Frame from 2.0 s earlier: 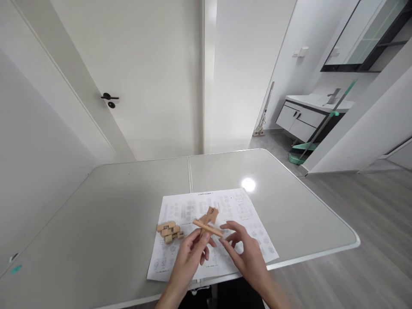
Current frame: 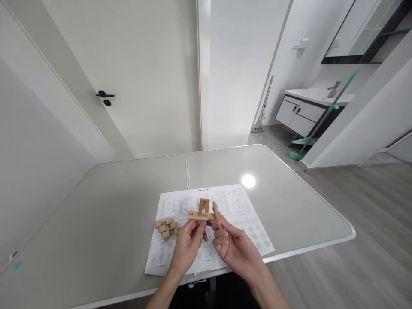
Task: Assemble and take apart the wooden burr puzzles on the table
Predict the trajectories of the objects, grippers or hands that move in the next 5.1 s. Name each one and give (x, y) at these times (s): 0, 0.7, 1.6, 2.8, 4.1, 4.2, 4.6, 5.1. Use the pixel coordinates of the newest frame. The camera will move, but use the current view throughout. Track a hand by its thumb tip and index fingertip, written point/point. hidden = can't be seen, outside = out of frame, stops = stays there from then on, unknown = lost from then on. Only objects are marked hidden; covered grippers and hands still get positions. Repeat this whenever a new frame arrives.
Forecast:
flat slotted wooden puzzle piece: (200, 216) (199, 223) (202, 226) (196, 218) (239, 193) stops
flat slotted wooden piece marked 3: (203, 208) (203, 215) (210, 217) (202, 211) (239, 190) stops
flat notched wooden puzzle piece: (217, 215) (215, 218) (217, 234) (207, 219) (240, 197) stops
left hand: (208, 222)/(210, 225) (208, 227)/(209, 235) (210, 235)/(212, 249) (206, 230)/(210, 240) unknown
right hand: (221, 221)/(218, 208) (219, 235)/(223, 213) (216, 238)/(209, 217) (197, 222)/(197, 217) (244, 195)/(251, 189) (251, 203)/(251, 200) (240, 221)/(239, 225) (237, 221)/(235, 226)

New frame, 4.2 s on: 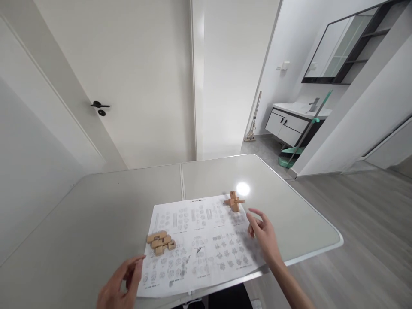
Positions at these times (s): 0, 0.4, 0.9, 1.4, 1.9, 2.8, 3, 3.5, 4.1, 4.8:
light notched wooden block: (156, 236) (156, 236) (159, 239) (200, 234) (201, 243) (185, 230) (185, 231) (204, 234) (205, 241) (205, 253)
light notched wooden block: (161, 242) (161, 242) (164, 243) (204, 238) (207, 244) (206, 245) (206, 245) hidden hidden hidden
light notched wooden block: (165, 248) (165, 248) (169, 247) (209, 240) (213, 246) (218, 248) (226, 246) (201, 238) (202, 239) (201, 249)
left hand: (141, 263)/(140, 258) (162, 257)/(153, 233) (164, 253)/(162, 233) (207, 247)/(201, 231) (202, 258)/(202, 237) (188, 235)/(191, 232) (188, 238)/(186, 224) (209, 248)/(203, 220) (214, 257)/(206, 229) (213, 269)/(205, 238)
right hand: (246, 213)/(246, 210) (236, 233)/(235, 236) (233, 233)/(231, 238) (224, 254)/(220, 235) (216, 253)/(215, 230) (228, 245)/(215, 240) (230, 241)/(224, 244) (211, 237)/(211, 241) (213, 237)/(212, 240) (209, 244)/(214, 257)

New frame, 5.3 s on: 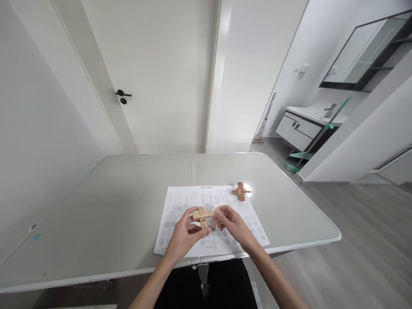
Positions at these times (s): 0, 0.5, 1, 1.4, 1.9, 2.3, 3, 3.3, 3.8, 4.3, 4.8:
light notched wooden block: (203, 219) (196, 221) (215, 225) (222, 231) (223, 226) (222, 226) (246, 204) (241, 203) stops
light notched wooden block: hidden (215, 223) (219, 223) (227, 226) (226, 224) (226, 223) (247, 202) (242, 201) stops
light notched wooden block: (202, 215) (195, 216) (214, 217) (224, 221) (220, 222) (221, 222) (248, 205) (244, 203) stops
left hand: (209, 229)/(201, 209) (203, 230)/(195, 211) (220, 238)/(217, 211) (232, 241)/(231, 217) (232, 240)/(227, 213) (228, 240)/(227, 211) (171, 224)/(168, 215) stops
right hand: (216, 212)/(217, 217) (211, 229)/(212, 216) (226, 225)/(216, 219) (229, 228)/(220, 223) (234, 223)/(230, 233) (234, 221)/(235, 239) (250, 210)/(244, 219) (240, 222)/(240, 231) (242, 222)/(241, 231) (240, 223)/(239, 232) (249, 214)/(248, 222)

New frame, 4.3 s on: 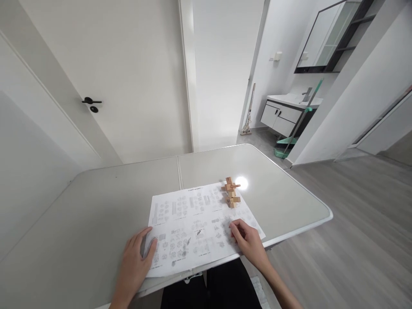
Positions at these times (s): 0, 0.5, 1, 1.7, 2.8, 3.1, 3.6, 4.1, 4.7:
flat slotted wooden puzzle piece: (230, 186) (230, 186) (230, 186) (230, 186) (226, 186) (207, 200) (205, 233) stops
flat slotted wooden piece marked 3: (229, 184) (229, 184) (229, 184) (229, 184) (224, 183) (207, 199) (205, 230) stops
flat notched wooden puzzle piece: (230, 189) (230, 189) (230, 189) (230, 189) (228, 187) (211, 201) (209, 234) stops
left hand: (154, 240)/(151, 230) (153, 240)/(151, 230) (150, 241)/(145, 229) (149, 241)/(147, 230) (143, 244)/(144, 236) (165, 243)/(167, 226) (194, 243)/(201, 221) (196, 247)/(204, 223) (202, 233)/(204, 233)
right hand: (230, 225)/(232, 234) (238, 213)/(239, 222) (237, 215)/(238, 222) (236, 215)/(238, 223) (226, 183)/(226, 183) (215, 196)/(222, 207) (210, 225)/(217, 237) (211, 226)/(214, 234) (212, 226)/(213, 235)

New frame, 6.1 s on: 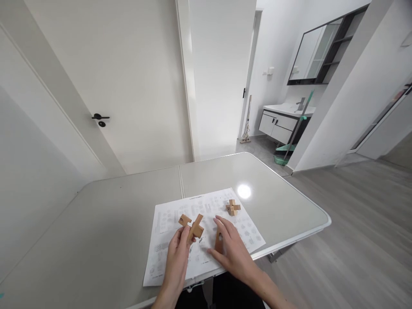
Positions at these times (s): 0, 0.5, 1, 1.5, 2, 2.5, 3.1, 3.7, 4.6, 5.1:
flat slotted wooden puzzle piece: (186, 222) (204, 227) (203, 234) (213, 233) (215, 226) (168, 207) (158, 208) (154, 209) (152, 213) (152, 213)
flat slotted wooden piece marked 3: (196, 227) (216, 231) (233, 237) (228, 236) (223, 232) (178, 210) (169, 210) (164, 213) stops
flat notched wooden puzzle piece: (219, 243) (219, 243) (219, 243) (220, 235) (217, 228) (173, 207) (163, 208) (159, 210) stops
light notched wooden block: (232, 208) (232, 208) (232, 208) (232, 208) (232, 208) (232, 208) (232, 208) (232, 207) (217, 221) (220, 226)
light notched wooden block: (233, 206) (233, 206) (233, 206) (233, 206) (233, 206) (233, 206) (233, 206) (233, 205) (218, 218) (224, 226)
light notched wooden block: (235, 208) (235, 208) (235, 208) (235, 208) (235, 208) (235, 208) (235, 208) (234, 207) (219, 221) (218, 229)
left hand: (190, 226)/(195, 228) (205, 225)/(212, 229) (199, 222)/(197, 236) (211, 226)/(210, 230) (215, 228)/(215, 216) (175, 207)/(172, 205) (166, 208)/(159, 206) (161, 210)/(154, 209) (224, 232)/(219, 212) (224, 241)/(220, 211)
right hand: (212, 249)/(213, 219) (209, 247)/(214, 215) (229, 251)/(231, 223) (221, 253)/(223, 224) (225, 249)/(228, 216) (228, 246)/(228, 217) (229, 244)/(227, 217) (240, 207)/(241, 207) (228, 221)/(225, 225) (226, 233)/(221, 246)

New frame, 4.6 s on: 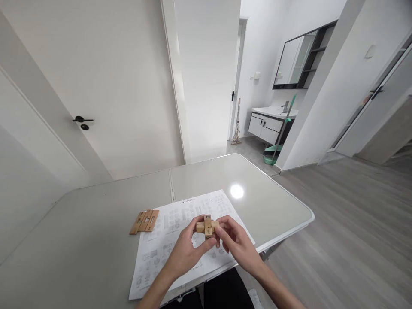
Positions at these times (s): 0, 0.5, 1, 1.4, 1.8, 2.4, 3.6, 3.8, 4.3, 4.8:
light notched wooden block: (207, 227) (210, 232) (215, 244) (216, 244) (216, 244) (208, 229) (208, 226) (213, 229) (195, 230) (203, 234)
light notched wooden block: (208, 223) (214, 231) (216, 239) (216, 238) (214, 238) (211, 233) (210, 238) (210, 238) (210, 238) (210, 234)
light notched wooden block: (210, 227) (209, 235) (219, 245) (219, 244) (218, 242) (209, 233) (211, 230) (217, 231) (225, 232) (215, 233)
left hand: (214, 238)/(209, 217) (214, 248)/(210, 216) (224, 267)/(222, 231) (224, 270)/(217, 227) (226, 263)/(217, 228) (215, 239)/(206, 215) (210, 224)/(209, 217) (218, 233)/(216, 224) (203, 239)/(195, 217) (207, 248)/(208, 221)
right hand: (217, 226)/(215, 230) (215, 240)/(211, 253) (219, 257)/(216, 270) (217, 254)/(211, 263) (216, 246)/(208, 238) (219, 234)/(205, 226) (214, 246)/(214, 210) (213, 251)/(209, 223) (222, 242)/(224, 223) (216, 246)/(213, 225)

